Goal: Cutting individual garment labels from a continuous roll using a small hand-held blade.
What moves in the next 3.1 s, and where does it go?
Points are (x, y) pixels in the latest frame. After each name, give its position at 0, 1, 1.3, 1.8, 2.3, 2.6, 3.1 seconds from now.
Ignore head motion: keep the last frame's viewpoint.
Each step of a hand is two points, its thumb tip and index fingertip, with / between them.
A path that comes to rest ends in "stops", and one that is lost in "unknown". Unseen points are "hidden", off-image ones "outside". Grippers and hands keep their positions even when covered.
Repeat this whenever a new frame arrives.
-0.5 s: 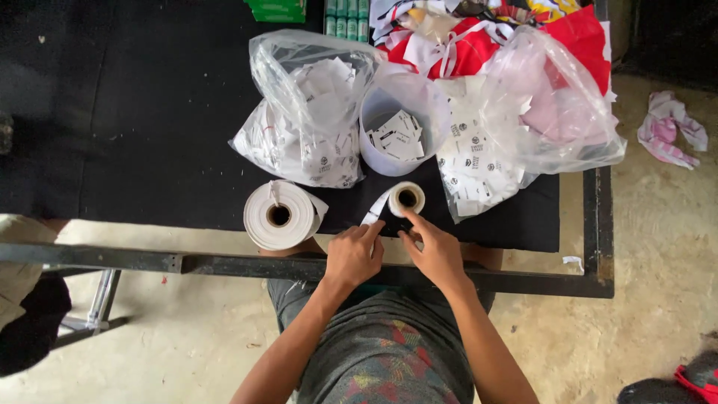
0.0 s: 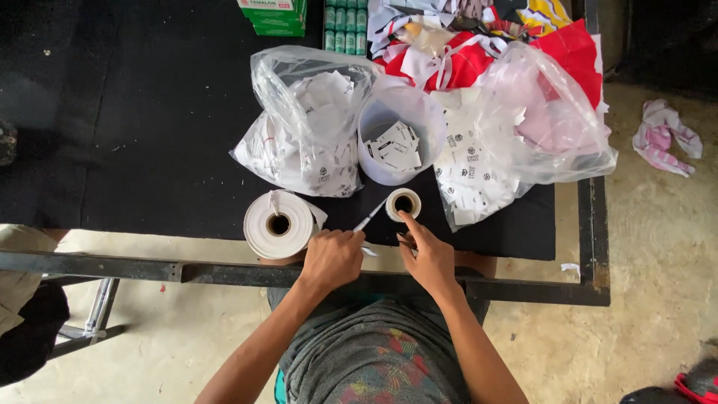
small dark hand-held blade: (407, 241) (404, 254) (407, 256) (421, 250) (419, 255) (427, 253) (439, 243)
left hand: (354, 246)/(356, 247) (371, 249)/(376, 244) (374, 246)/(378, 243) (367, 243)/(371, 241) (374, 249)/(377, 242) (378, 248)/(378, 250) (375, 247)/(374, 247)
right hand: (404, 239)/(400, 212) (382, 266)/(388, 242) (397, 253)/(390, 243) (411, 240)/(402, 234) (405, 243)/(399, 240) (409, 239)/(406, 242) (421, 232)/(417, 230)

